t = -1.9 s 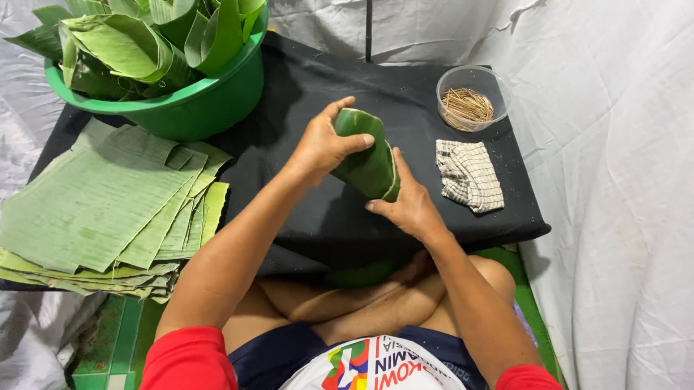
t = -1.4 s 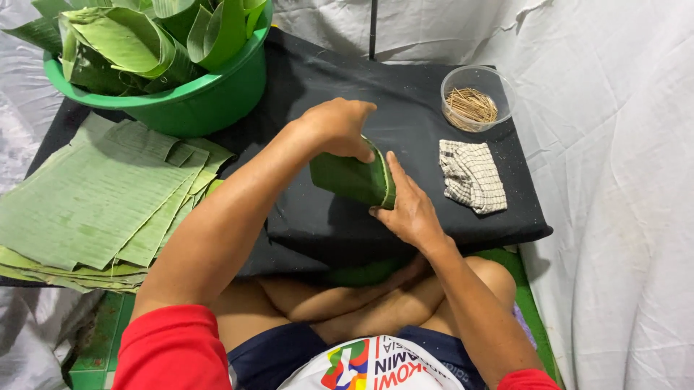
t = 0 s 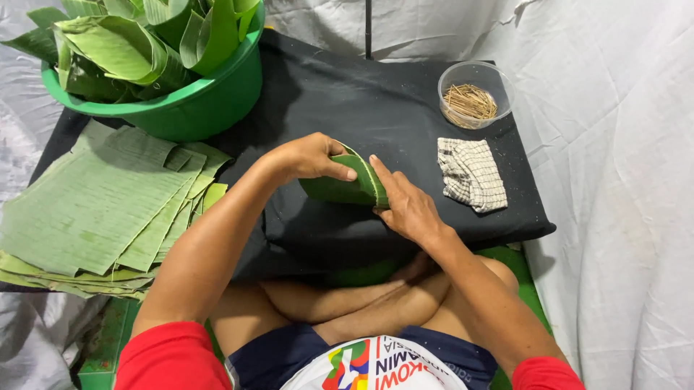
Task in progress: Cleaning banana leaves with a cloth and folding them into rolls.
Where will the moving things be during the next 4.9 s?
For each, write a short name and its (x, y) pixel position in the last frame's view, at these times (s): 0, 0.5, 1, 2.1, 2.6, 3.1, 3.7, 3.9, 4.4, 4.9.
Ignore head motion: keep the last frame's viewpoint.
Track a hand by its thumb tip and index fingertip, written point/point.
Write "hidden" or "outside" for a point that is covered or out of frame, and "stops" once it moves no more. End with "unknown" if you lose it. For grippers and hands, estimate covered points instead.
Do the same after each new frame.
banana leaf cone: (347, 184) (343, 186) (343, 184) (363, 163) (364, 153) (388, 126) (384, 115) stops
left hand: (353, 179)/(350, 169) (342, 169)/(343, 169) (350, 163)/(345, 163) (363, 158)/(355, 142) (367, 139)/(354, 113) (389, 179)/(367, 154) (383, 160)/(370, 138) stops
right hand: (378, 212)/(375, 159) (370, 211)/(365, 169) (382, 210)/(360, 172) (372, 203)/(377, 164) (370, 188)/(371, 171) (388, 156)/(387, 151) (470, 107)/(471, 94) (480, 102)/(473, 98) (471, 112)/(467, 110) (484, 94)/(479, 96)

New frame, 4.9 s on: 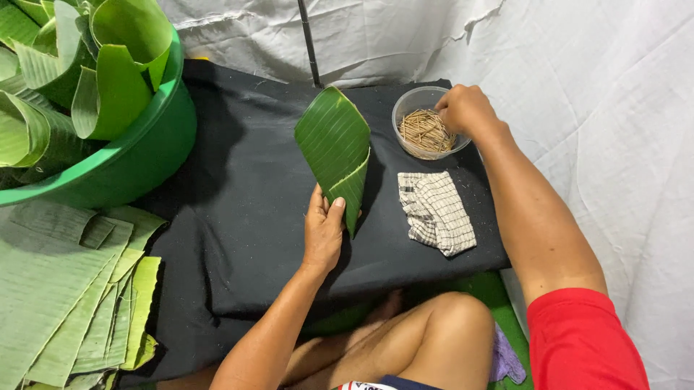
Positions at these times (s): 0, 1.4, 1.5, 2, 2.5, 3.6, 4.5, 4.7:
banana leaf cone: (335, 149) (333, 145) (331, 143) (333, 148) (324, 144) (316, 146) (322, 217) (312, 230)
thin wooden toothpick: hidden (427, 95) (416, 108) (347, 187) (342, 205) (346, 205) (333, 247) (328, 266)
left hand: (340, 199)/(323, 173) (338, 196)/(320, 170) (335, 195)/(316, 169) (349, 211)/(315, 174) (323, 206)/(300, 177) (318, 213)/(292, 182) (312, 227)/(318, 192) (310, 240)/(318, 223)
right hand: (443, 114)/(437, 115) (435, 110)/(433, 101) (412, 135)/(408, 130) (353, 199)/(352, 193) (350, 222)/(347, 210) (351, 221)/(351, 212) (344, 260)/(342, 253) (342, 271)/(341, 267)

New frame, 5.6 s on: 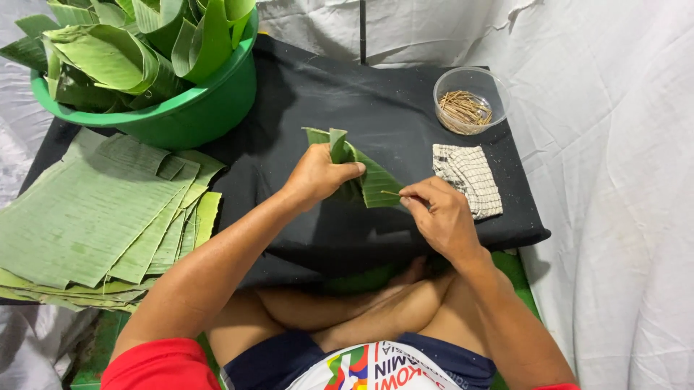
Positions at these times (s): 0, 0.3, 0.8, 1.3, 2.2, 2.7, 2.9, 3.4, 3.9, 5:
banana leaf cone: (367, 173) (366, 170) (367, 172) (365, 173) (367, 177) (367, 179) (367, 179) (368, 181) (363, 181) (363, 150)
left hand: (364, 172)/(359, 170) (360, 167)/(360, 165) (363, 171)/(365, 171) (364, 175)/(366, 172) (364, 177)/(359, 174) (362, 178)/(358, 173) (362, 180)/(359, 175) (364, 183)/(360, 178) (360, 182)/(356, 175) (288, 129)/(279, 120)
right hand: (404, 202)/(401, 196) (401, 199)/(392, 187) (403, 197)/(396, 184) (399, 196)/(392, 186) (394, 196)/(392, 181) (393, 196)/(392, 183) (394, 199)/(392, 187) (390, 199)/(392, 187) (389, 198)/(396, 185) (389, 191)/(386, 180)

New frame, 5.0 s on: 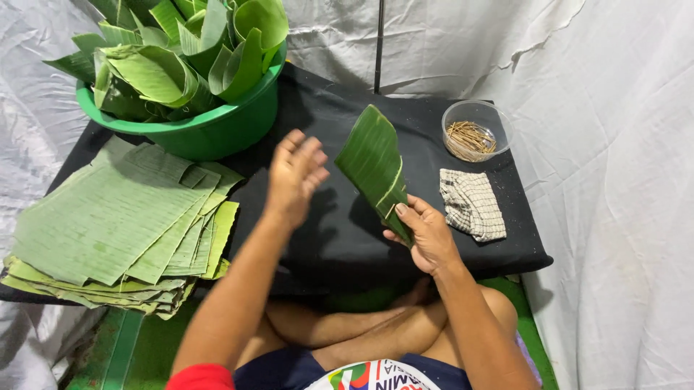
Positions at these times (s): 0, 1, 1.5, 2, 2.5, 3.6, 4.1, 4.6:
banana leaf cone: (376, 168) (351, 171) (354, 174) (346, 170) (370, 181) (385, 165) (368, 167) (396, 175)
thin wooden toothpick: (389, 211) (372, 221) (373, 223) (360, 213) hidden hidden hidden hidden
left hand: (311, 143)/(301, 136) (362, 190)/(362, 177) (373, 195)/(357, 173) (348, 180)/(361, 174) (372, 210)/(359, 171) (367, 201)/(344, 159) (366, 199)/(339, 156) (370, 208)/(362, 177)
right hand: (399, 207)/(395, 197) (361, 241)/(366, 214) (360, 240)/(363, 217) (371, 225)/(378, 200) (371, 221)/(379, 196) (388, 194)/(393, 174) (386, 196)/(390, 177) (386, 207)/(399, 182)

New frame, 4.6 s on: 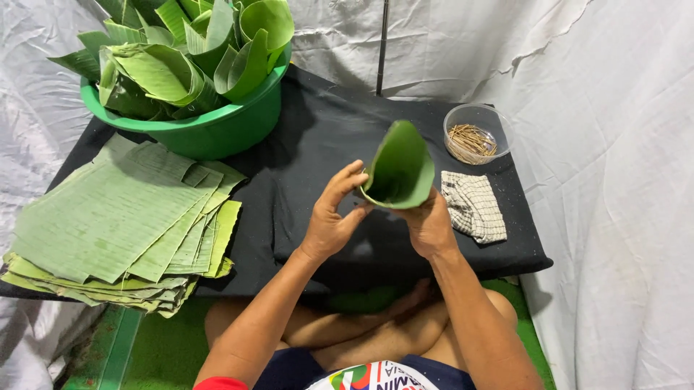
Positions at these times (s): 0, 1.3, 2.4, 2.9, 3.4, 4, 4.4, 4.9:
banana leaf cone: (398, 173) (341, 191) (348, 151) (263, 109) outside outside (218, 35) (218, 35)
left hand: (372, 206)/(364, 175) (352, 211)/(335, 168) (336, 196)/(319, 161) (254, 165)/(230, 135) (92, 29)/outside (178, 43)/outside (192, 60)/(187, 40) (184, 61)/(171, 30)
right hand: (387, 205)/(400, 180) (373, 205)/(377, 184) (349, 197)/(357, 174) (270, 169)/(276, 138) (160, 31)/outside (214, 35)/(208, 7) (237, 61)/(240, 23) (234, 74)/(226, 30)

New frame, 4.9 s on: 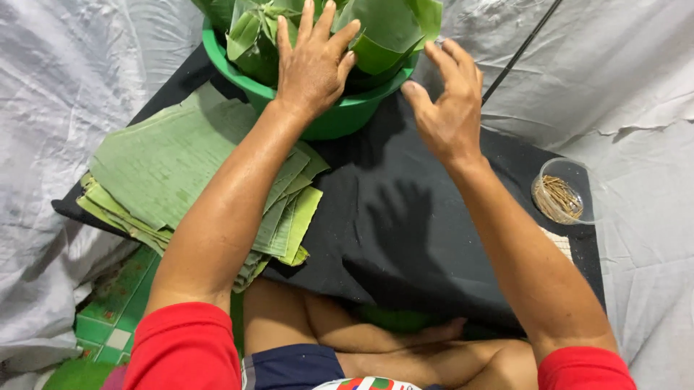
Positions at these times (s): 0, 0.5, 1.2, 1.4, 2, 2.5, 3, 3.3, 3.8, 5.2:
flat banana leaf sheet: (173, 163) (173, 163) (173, 163) (173, 163) (173, 163) (173, 163) (204, 146) (209, 166) (230, 170) (473, 242)
left hand: (351, 55)/(354, 21) (390, 229)/(391, 198) (381, 227)/(376, 200) (372, 223)/(375, 194) (199, 150)/(178, 129) (197, 161)/(156, 120) (193, 166)/(152, 119) (162, 137)/(159, 129) (170, 146)/(168, 138) (397, 229)/(404, 217)
right hand: (412, 88)/(427, 45) (397, 221)/(401, 205) (392, 225)/(397, 210) (382, 216)/(381, 201) (284, 179)/(291, 158) (272, 184)/(286, 154) (282, 165)/(268, 154) (286, 159)/(292, 148) (296, 179)/(303, 165) (505, 246)/(515, 234)

